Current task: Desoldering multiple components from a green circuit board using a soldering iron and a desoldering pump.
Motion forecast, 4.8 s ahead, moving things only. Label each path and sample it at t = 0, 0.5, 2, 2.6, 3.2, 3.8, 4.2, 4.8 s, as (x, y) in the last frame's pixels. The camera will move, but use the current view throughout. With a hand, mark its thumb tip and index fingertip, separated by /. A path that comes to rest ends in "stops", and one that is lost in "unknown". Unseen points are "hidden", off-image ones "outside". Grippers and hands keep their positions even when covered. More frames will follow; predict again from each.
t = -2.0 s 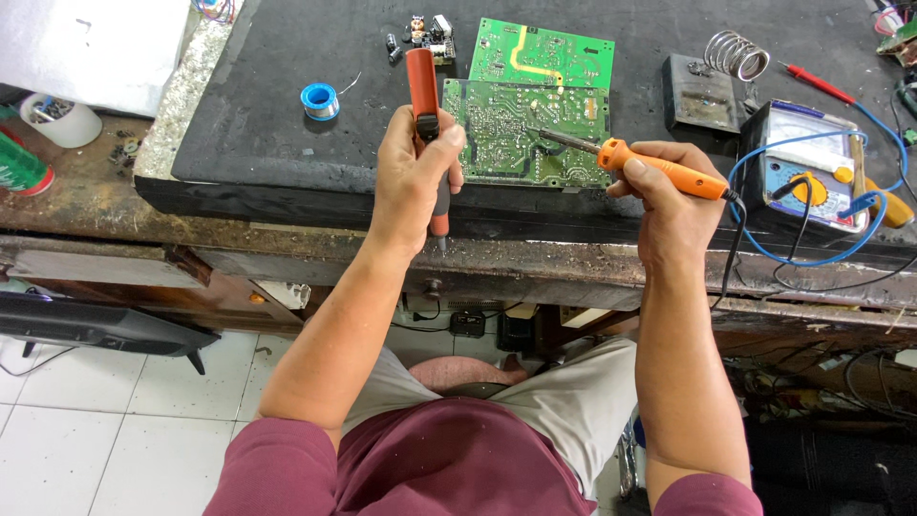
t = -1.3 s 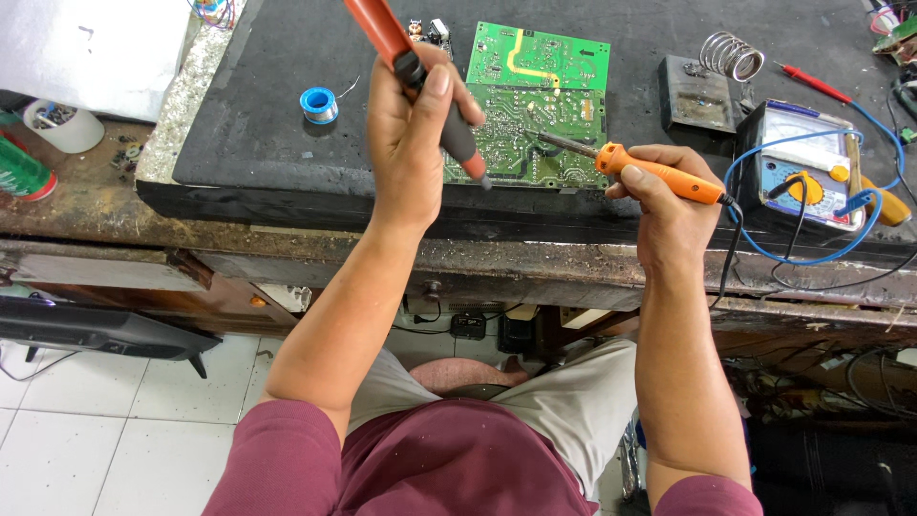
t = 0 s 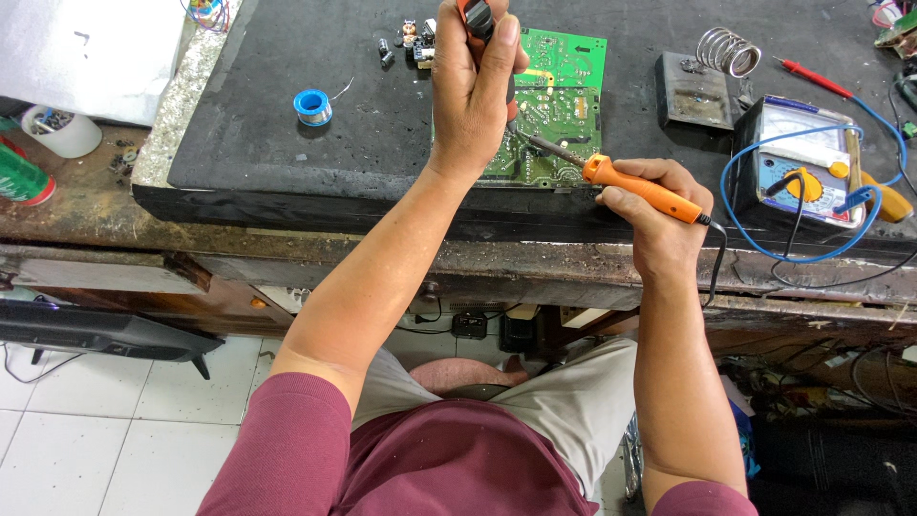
orange soldering iron: (619, 179) (688, 166) (620, 164) (624, 147) (626, 141) (720, 129) (649, 157) (627, 166)
red and black desoldering pump: (484, 37) (527, 40) (404, 129) (401, 109) (474, 34) (526, 42) (442, 160) (427, 148)
left hand: (506, 31)/(506, 19) (557, 57)/(556, 51) (432, 123)/(423, 118) (423, 103)/(422, 100) (495, 27)/(493, 24) (554, 56)/(554, 46) (436, 162)/(464, 213) (460, 167)/(417, 123)
right hand: (606, 194)/(619, 168) (684, 178)/(700, 161) (607, 170)/(624, 152) (624, 163)/(626, 139) (626, 159)/(628, 134) (723, 137)/(734, 124) (642, 164)/(654, 145) (621, 168)/(633, 154)

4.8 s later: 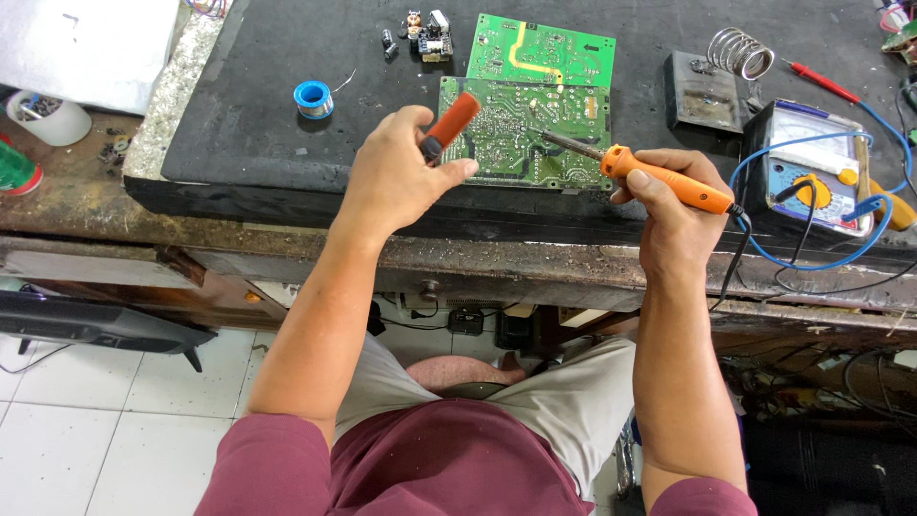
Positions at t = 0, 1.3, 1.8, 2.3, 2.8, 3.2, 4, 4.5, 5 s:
orange soldering iron: (638, 171) (630, 174) (630, 175) (629, 174) (635, 173) (632, 172) (632, 167) (627, 172) (590, 209)
left hand: (466, 167)/(422, 120) (465, 180)/(437, 125) (466, 180)/(435, 125) (466, 181)/(436, 125) (467, 184)/(436, 126) (468, 185)/(437, 127) (466, 185)/(440, 130) (465, 184)/(438, 128) (468, 192)/(439, 135)
right hand: (631, 172)/(643, 157) (624, 191)/(642, 165) (621, 191)/(641, 165) (624, 186)/(640, 160) (627, 184)/(644, 161) (625, 185)/(643, 161) (631, 184)/(644, 154) (618, 187)/(638, 158) (577, 221)/(597, 194)

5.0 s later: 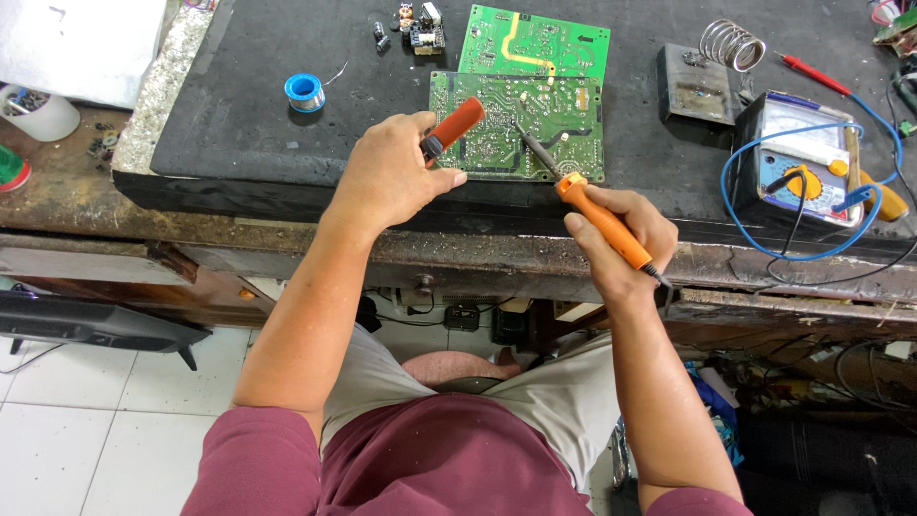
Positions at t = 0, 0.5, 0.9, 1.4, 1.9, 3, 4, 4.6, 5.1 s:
orange soldering iron: (583, 202) (585, 199) (586, 196) (596, 197) (650, 179) (623, 205) (621, 201) (631, 139) (635, 134)
red and black desoldering pump: (431, 146) (430, 49) (489, 21) (508, 18) (421, 85) (433, 132) (432, 133) (435, 110) (435, 109)
left hand: (461, 186)/(432, 128) (465, 50)/(464, 46) (509, 4)/(513, 3) (535, 16)/(533, 13) (462, 108)/(430, 110) (458, 167)/(423, 107) (458, 166)/(423, 105) (459, 157)/(428, 127) (457, 160)/(430, 108)
right hand: (570, 214)/(590, 187) (573, 214)/(590, 192) (573, 212)/(593, 188) (583, 212)/(601, 190) (650, 189)/(663, 173) (621, 216)/(635, 194) (620, 215)/(637, 194) (635, 147)/(637, 135) (639, 139)/(644, 123)

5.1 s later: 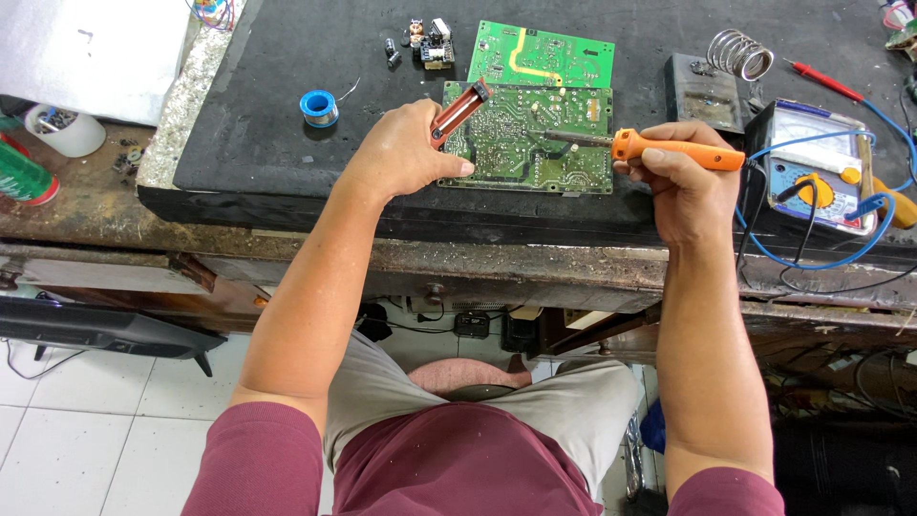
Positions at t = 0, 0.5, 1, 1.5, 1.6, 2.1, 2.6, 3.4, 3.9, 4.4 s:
orange soldering iron: (642, 148) (641, 148) (640, 149) (641, 144) (639, 145) (641, 146) (640, 145) (642, 113) (642, 99) (639, 114)
left hand: (466, 174)/(440, 124) (465, 174)/(442, 125) (465, 177)/(441, 128) (465, 178)/(441, 126) (467, 178)/(441, 126) (465, 177)/(441, 125) (466, 177)/(441, 126) (467, 171)/(437, 145) stops
right hand: (646, 152)/(651, 136) (645, 157)/(650, 136) (644, 156)/(649, 135) (643, 160)/(649, 132) (646, 160)/(649, 133) (647, 162)/(651, 133) (647, 161)/(651, 131) (662, 134)/(649, 103) (650, 124)/(638, 88) (638, 131)/(628, 107)

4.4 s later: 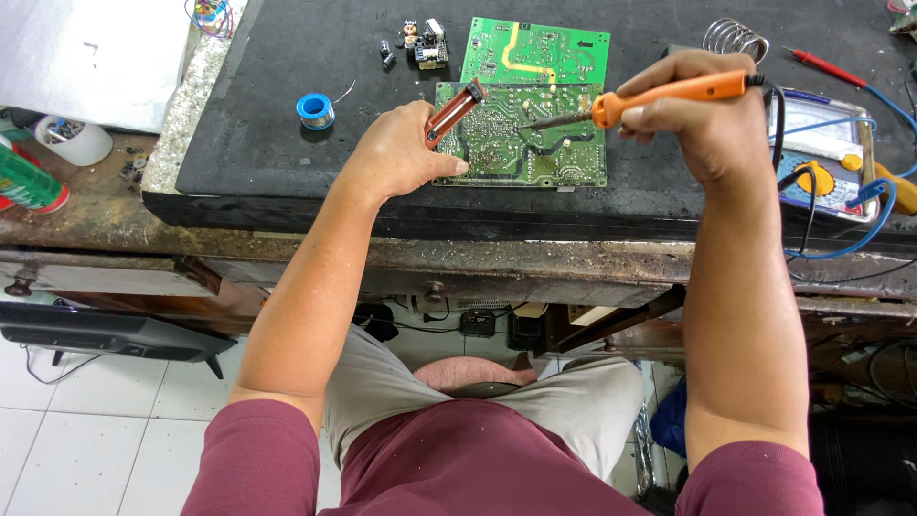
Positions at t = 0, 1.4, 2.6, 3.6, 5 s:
orange soldering iron: (630, 105) (627, 150) (625, 162) (632, 169) (630, 203)
red and black desoldering pump: (440, 123) (456, 92) (458, 44) (433, 139) (439, 142)
left hand: (462, 168)/(432, 142) (419, 8)/(476, 104) (469, 27)/(472, 22) (429, 89)/(460, 152) (463, 181)/(428, 128)
right hand: (630, 122)/(620, 98) (618, 164)/(622, 141) (623, 183)/(625, 154) (630, 174)/(640, 158) (625, 210)/(642, 194)

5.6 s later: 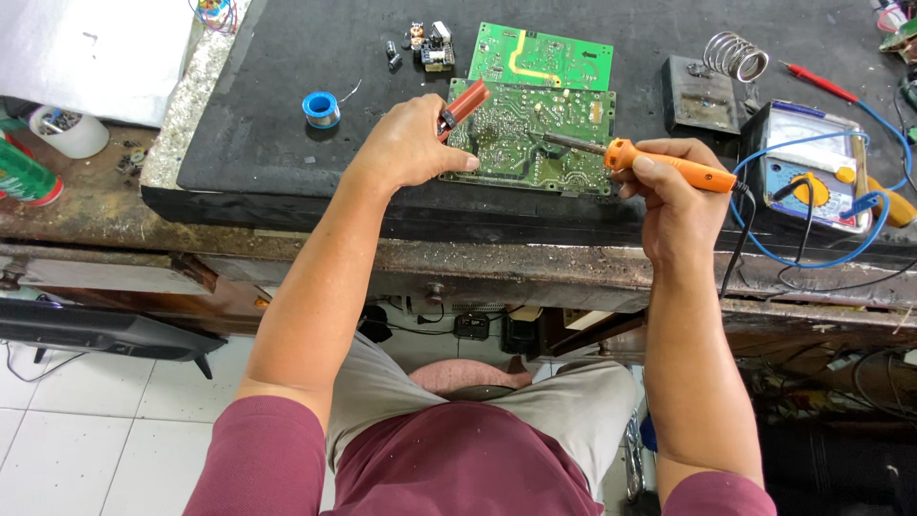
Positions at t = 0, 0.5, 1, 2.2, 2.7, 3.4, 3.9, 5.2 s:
orange soldering iron: (638, 159) (637, 159) (643, 139) (643, 99) (642, 106) (653, 119) (899, 131) (744, 66)
red and black desoldering pump: (449, 119) (447, 121) (450, 120) (441, 99) (516, 27) (555, 37) (397, 51) (372, 104)
left hand: (474, 164)/(442, 136) (474, 165)/(440, 135) (473, 166)/(443, 136) (474, 132)/(444, 110) (537, 31)/(542, 20) (575, 46)/(575, 43) (418, 70)/(401, 53) (458, 106)/(431, 47)
right hand: (637, 163)/(641, 155) (637, 164)/(641, 157) (647, 151)/(644, 133) (653, 106)/(640, 92) (645, 112)/(636, 102) (654, 124)/(649, 113) (896, 113)/(912, 118) (692, 64)/(672, 116)

